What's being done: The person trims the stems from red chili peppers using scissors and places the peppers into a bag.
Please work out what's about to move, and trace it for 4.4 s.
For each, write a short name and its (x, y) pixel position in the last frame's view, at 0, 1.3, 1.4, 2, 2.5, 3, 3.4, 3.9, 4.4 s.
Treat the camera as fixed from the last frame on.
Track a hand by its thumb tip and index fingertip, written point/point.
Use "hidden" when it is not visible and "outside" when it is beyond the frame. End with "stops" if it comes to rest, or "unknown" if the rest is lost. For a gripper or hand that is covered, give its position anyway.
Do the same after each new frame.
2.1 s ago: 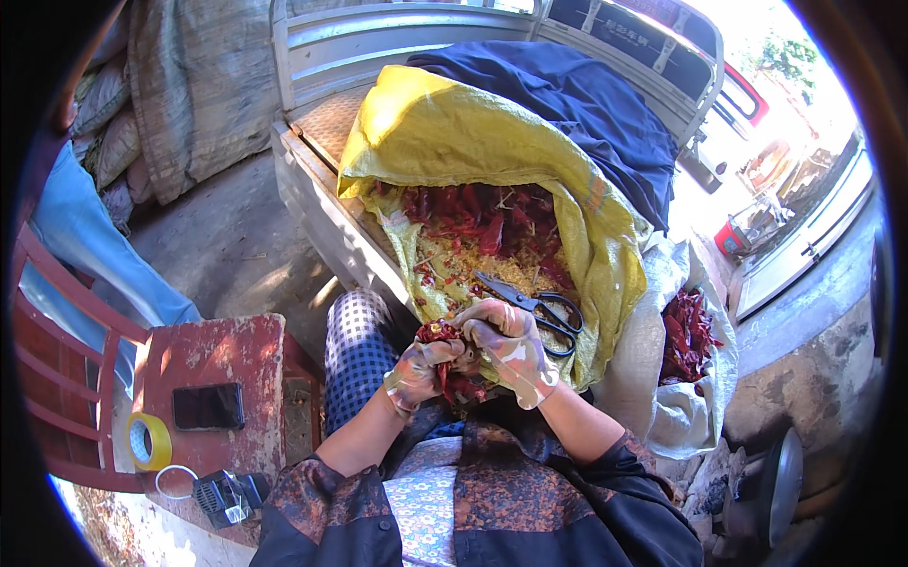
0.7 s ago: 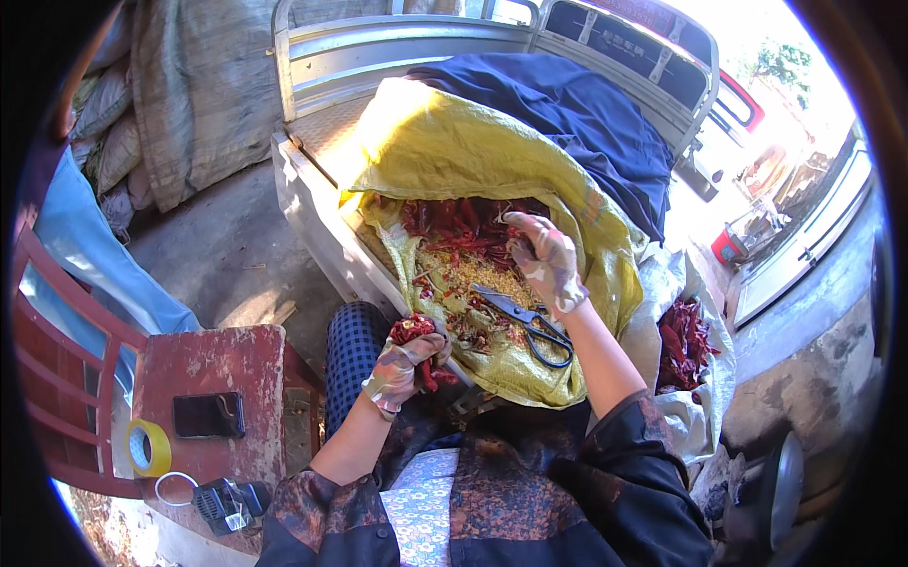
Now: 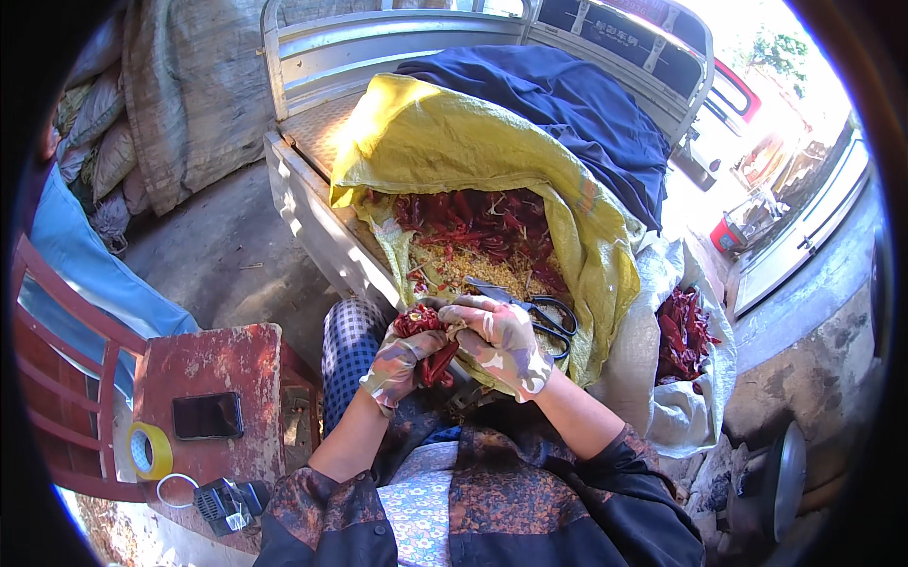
bunch of dried red chili peppers: (427, 337) (435, 349) (435, 350) (428, 341) (415, 342) (417, 333) (431, 332) (684, 299) hidden
left hand: (438, 340)/(445, 309) (446, 360)/(454, 333) (446, 361)/(449, 334) (435, 352)/(436, 327) (425, 345)/(426, 330) (419, 333)/(428, 327) (444, 339)/(461, 314) (483, 367)/(495, 312) (483, 368)/(493, 324)
right hand: (455, 329)/(446, 316) (464, 319)/(459, 324) (465, 320)/(459, 323) (452, 311)/(445, 314) (469, 304)/(464, 304) (445, 365)/(449, 321) (444, 371)/(459, 308) (684, 294)/(696, 278) (635, 281)/(630, 273)

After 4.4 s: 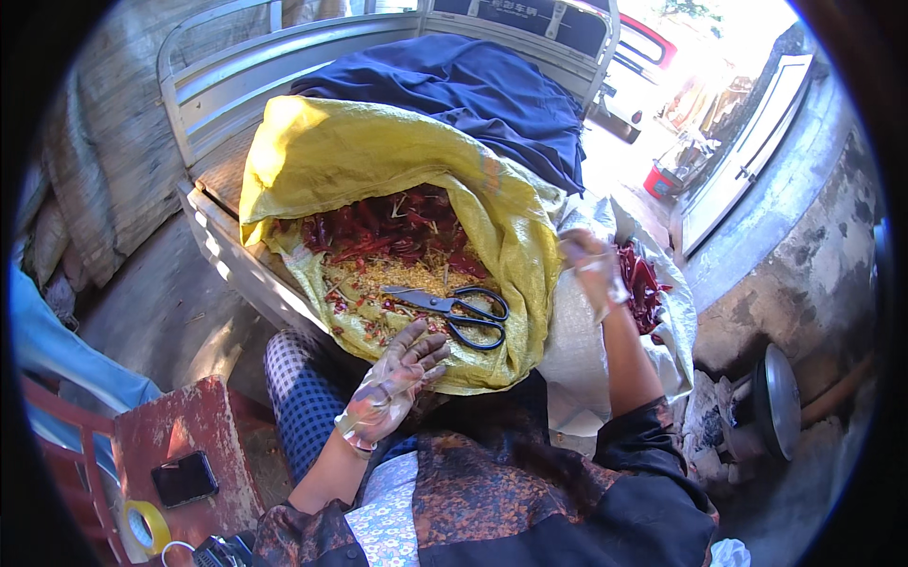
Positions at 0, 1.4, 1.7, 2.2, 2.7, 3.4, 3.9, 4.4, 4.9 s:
bunch of dried red chili peppers: hidden (389, 340) (387, 350) (385, 349) (362, 345) (368, 342) (366, 337) (377, 343) (373, 340)
left hand: (415, 374)/(420, 326) (395, 353)/(401, 332) (396, 362)/(397, 333) (388, 357)/(396, 341) (370, 353)/(377, 347) (377, 350)/(384, 343) (376, 335)/(384, 309) (378, 339)/(388, 325) (373, 338)/(378, 327)
right hand: (564, 249)/(559, 242) (403, 335)/(390, 317) (393, 349)/(386, 336) (387, 333)/(383, 329) (418, 323)/(406, 326) (455, 233)/(460, 227) (404, 315)/(399, 320) (398, 345)/(387, 331) (395, 342)/(389, 329)

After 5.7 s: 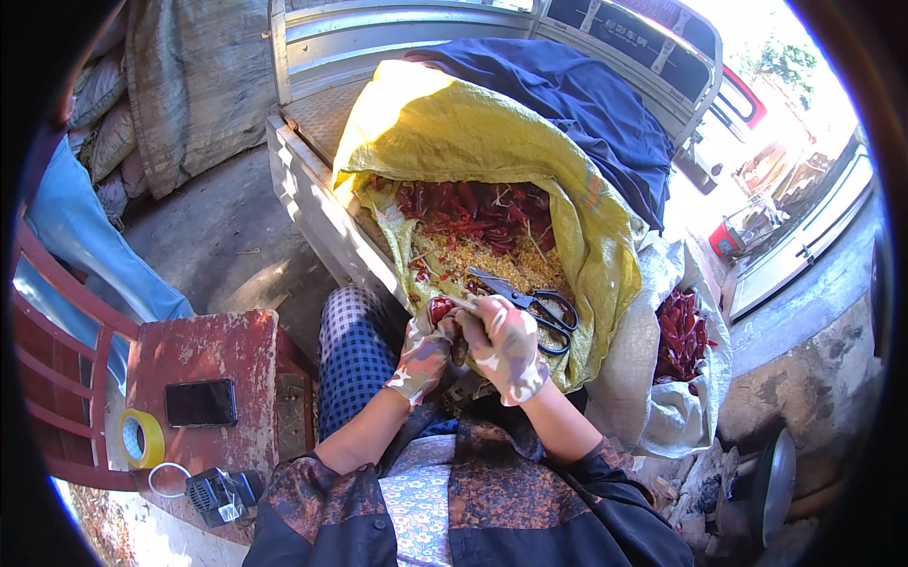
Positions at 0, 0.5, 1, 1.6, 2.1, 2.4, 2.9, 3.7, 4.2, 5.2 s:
bunch of dried red chili peppers: (443, 312) (437, 310) (437, 313) (422, 309) (439, 318) (457, 322) (499, 354) hidden hidden hidden
left hand: (452, 319)/(464, 318) (450, 307)/(452, 311) (445, 311)/(452, 311) (423, 301)/(430, 305) (439, 318)/(461, 312) (455, 327)/(476, 319) (469, 332)/(511, 320) (485, 361)/(513, 338) (456, 337)/(482, 327) (492, 359)/(497, 334)
right hand: (465, 317)/(471, 317) (476, 299)/(478, 305) (464, 312)/(463, 303) (476, 301)/(476, 293) (454, 359)/(457, 308) (461, 363)/(475, 311) (497, 369)/(513, 338) (656, 287)/(659, 277) (521, 251)/(529, 249) (526, 311)/(537, 282)

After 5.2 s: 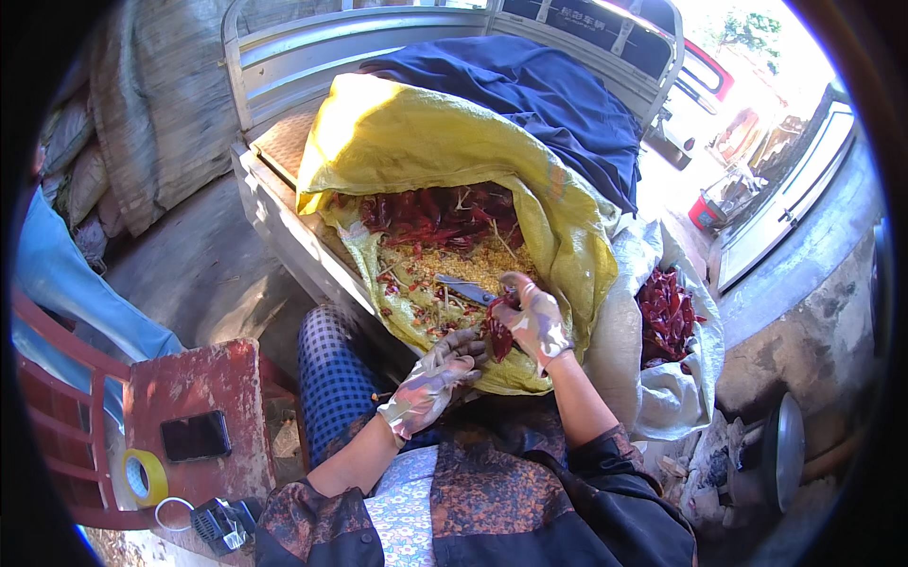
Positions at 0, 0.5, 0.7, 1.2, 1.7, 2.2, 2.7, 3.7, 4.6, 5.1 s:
bunch of dried red chili peppers: (499, 326) (443, 345) (434, 337) (433, 337) (440, 339) (441, 334) (440, 334) hidden (388, 319) (421, 341)
left hand: (467, 365)/(472, 338) (442, 343)/(451, 317) (442, 344)/(447, 317) (450, 349)/(444, 316) (445, 349)/(453, 323) (441, 350)/(447, 323) (443, 344)/(451, 340) (434, 343)/(438, 334) (392, 310)/(400, 317) (414, 302)/(440, 298)
right hand: (498, 311)/(506, 281) (457, 338)/(453, 310) (449, 338)/(441, 315) (450, 334)/(443, 321) (458, 343)/(440, 325) (448, 316)/(444, 319) (449, 309)/(445, 315) (458, 292)/(446, 292) (454, 211)/(451, 203) (517, 229)/(515, 226)

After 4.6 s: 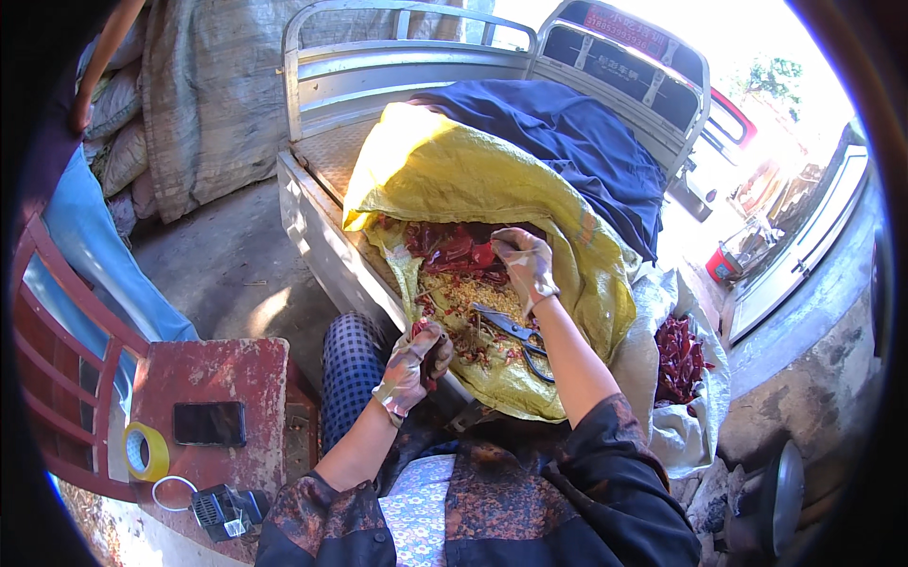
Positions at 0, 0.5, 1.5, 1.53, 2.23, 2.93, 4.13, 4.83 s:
bunch of dried red chili peppers: (424, 337) (452, 362) (460, 355) (459, 356) (469, 361) (426, 340) (428, 342) (451, 346)
left hand: (430, 329)/(435, 337) (450, 324)/(474, 324) (469, 347)/(479, 340) (471, 348)/(479, 341) (472, 371)/(477, 347) (435, 334)/(439, 340) (441, 334)/(452, 332) (464, 362)/(469, 343)
right hand: (494, 246)/(492, 238) (552, 269)/(550, 265) (489, 331)/(488, 319) (485, 332)/(483, 319) (481, 340)/(477, 341) (490, 337)/(482, 336) (491, 339)/(485, 328) (477, 354)/(472, 342)

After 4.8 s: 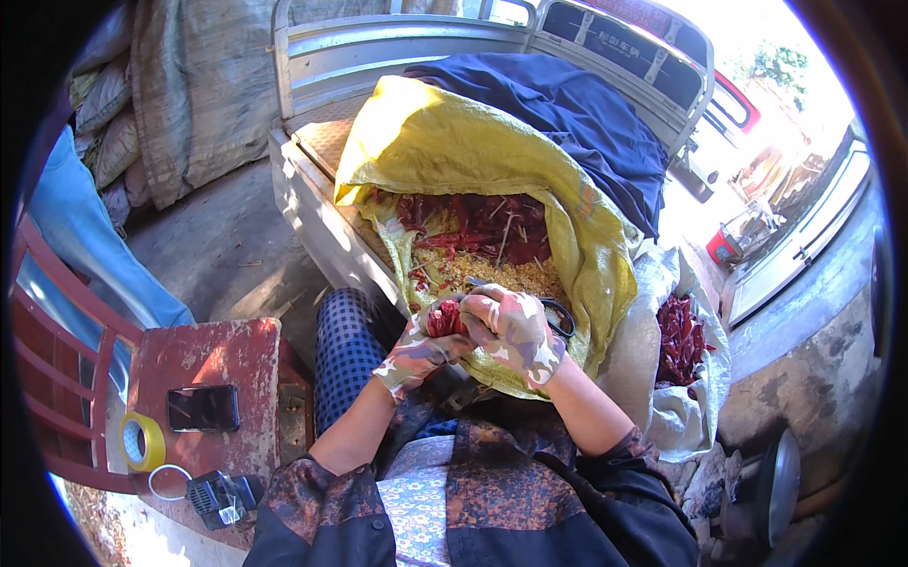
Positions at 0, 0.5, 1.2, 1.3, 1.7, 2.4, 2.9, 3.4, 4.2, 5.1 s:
bunch of dried red chili peppers: (445, 322) (447, 328) (437, 326) (422, 320) (408, 317) (407, 319) (429, 335) (427, 333) (432, 334) (443, 325)
left hand: (459, 339)/(464, 318) (461, 345)/(463, 325) (453, 338)/(455, 333) (435, 327)/(438, 327) (428, 323)/(426, 314) (422, 317)/(425, 311) (426, 306)/(446, 309) (434, 324)/(450, 304) (439, 322)/(447, 316) (448, 337)/(455, 306)
right hand: (472, 331)/(467, 318) (466, 322)/(463, 317) (497, 293)/(493, 300) (492, 311)/(489, 311) (469, 248)/(468, 251) (480, 206)/(470, 209) (450, 321)/(460, 313) (493, 246)/(483, 233) (546, 224)/(548, 213) (474, 369)/(457, 352)

